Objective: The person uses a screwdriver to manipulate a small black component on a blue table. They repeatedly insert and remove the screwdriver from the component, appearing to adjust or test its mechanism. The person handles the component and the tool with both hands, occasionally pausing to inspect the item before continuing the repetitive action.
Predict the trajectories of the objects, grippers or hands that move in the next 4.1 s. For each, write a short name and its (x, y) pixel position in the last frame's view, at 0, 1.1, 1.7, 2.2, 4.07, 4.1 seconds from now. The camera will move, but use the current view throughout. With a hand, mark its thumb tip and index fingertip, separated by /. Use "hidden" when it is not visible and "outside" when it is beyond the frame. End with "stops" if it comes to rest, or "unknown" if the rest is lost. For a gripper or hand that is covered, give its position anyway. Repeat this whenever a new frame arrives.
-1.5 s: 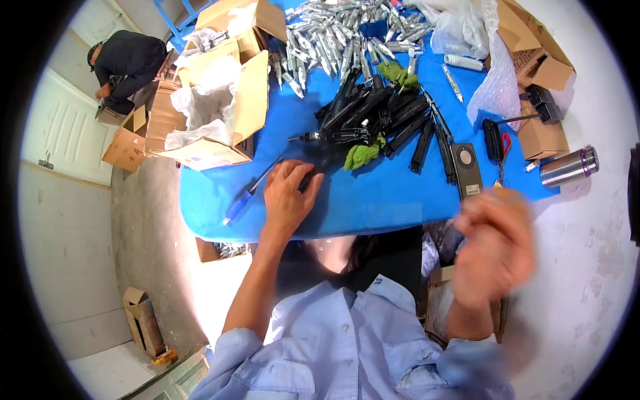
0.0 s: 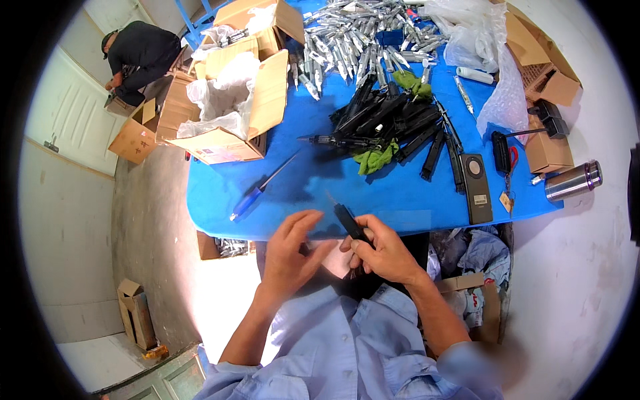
black pen-shaped tester component: (350, 224) (337, 205) (339, 207) (334, 209) (353, 191) (356, 193)
left hand: (330, 244)/(319, 212) (335, 214)/(329, 193) (323, 201)/(318, 198) (309, 190)/(306, 192) (342, 231)/(335, 212) (340, 230)/(333, 211)
right hand: (354, 242)/(347, 227) (349, 222)/(342, 200) (349, 229)/(337, 202) (346, 231)/(339, 206) (366, 207)/(364, 200) (370, 206)/(368, 199)

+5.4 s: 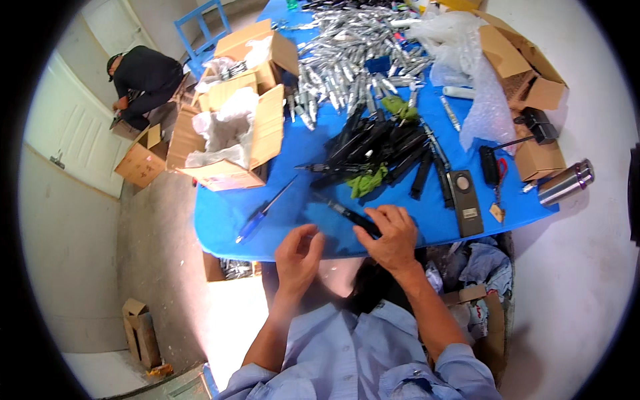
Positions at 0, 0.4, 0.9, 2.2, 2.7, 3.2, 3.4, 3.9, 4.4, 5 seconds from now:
black pen-shaped tester component: (353, 216) (349, 213) (351, 221) (349, 250) stops
blue-handled screwdriver: (264, 211) (259, 213) (283, 244) (307, 284) (307, 282) (305, 281) (305, 281) (309, 297) stops
left hand: (319, 237)/(313, 229) (252, 223)/(243, 213) (281, 256)/(277, 246) (304, 295)/(306, 279) (303, 294)/(305, 278) (300, 293)/(302, 279) (299, 293)/(302, 279) (301, 310)/(306, 295) stops
right hand: (361, 229)/(369, 212) (356, 226)/(362, 212) (359, 231)/(361, 217) (350, 260)/(348, 266) (349, 259)/(342, 264) (348, 260)/(344, 265) (348, 261)/(344, 265) (349, 271)/(340, 269) stops

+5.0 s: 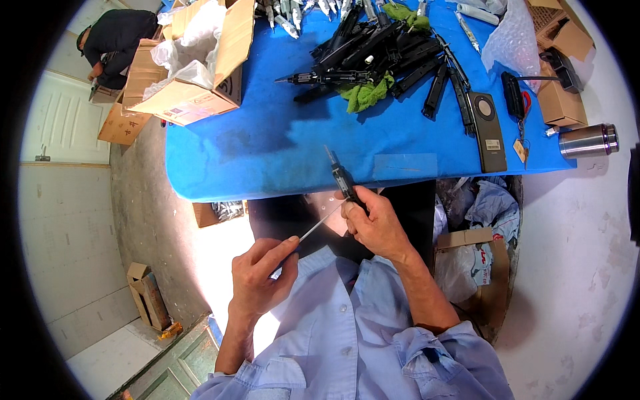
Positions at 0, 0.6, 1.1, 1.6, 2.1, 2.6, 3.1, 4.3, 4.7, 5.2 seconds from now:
left hand: (291, 257)/(296, 238) (291, 256)/(297, 239) (291, 256)/(297, 238) (288, 255)/(297, 239) (291, 254)/(299, 242) (295, 255)/(298, 238) (283, 247)/(290, 229) (290, 251)/(300, 238) (292, 249)/(298, 237) (288, 238)/(285, 228)

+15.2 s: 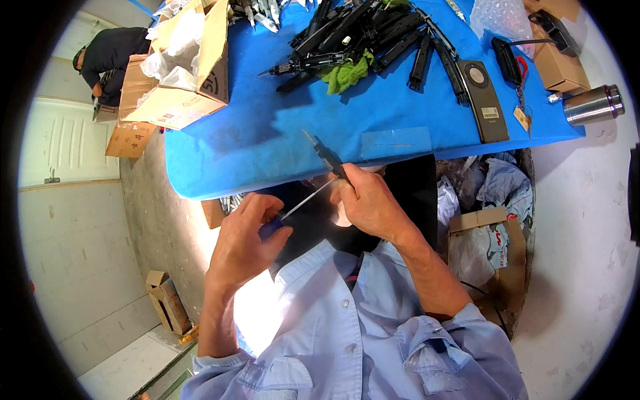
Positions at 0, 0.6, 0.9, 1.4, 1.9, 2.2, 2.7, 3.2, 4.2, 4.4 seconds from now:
black pen-shaped tester component: (332, 162) (332, 160) (329, 141) (290, 116) (272, 113) stops
blue-handled screwdriver: (280, 220) (280, 218) (274, 206) (260, 186) (258, 180) (261, 187) (264, 196) stops
left hand: (285, 227)/(278, 205) (285, 225)/(277, 203) (278, 217)/(268, 201) (264, 193)/(255, 180) (259, 192)/(251, 179) (264, 195)/(256, 185) (261, 199)/(260, 190) (269, 199)/(265, 189) stops
right hand: (345, 184)/(333, 181) (345, 181)/(336, 181) (345, 163)/(337, 161) (302, 124)/(300, 118) (288, 120)/(285, 117) (285, 120)/(281, 116) (287, 125)/(287, 121) stops

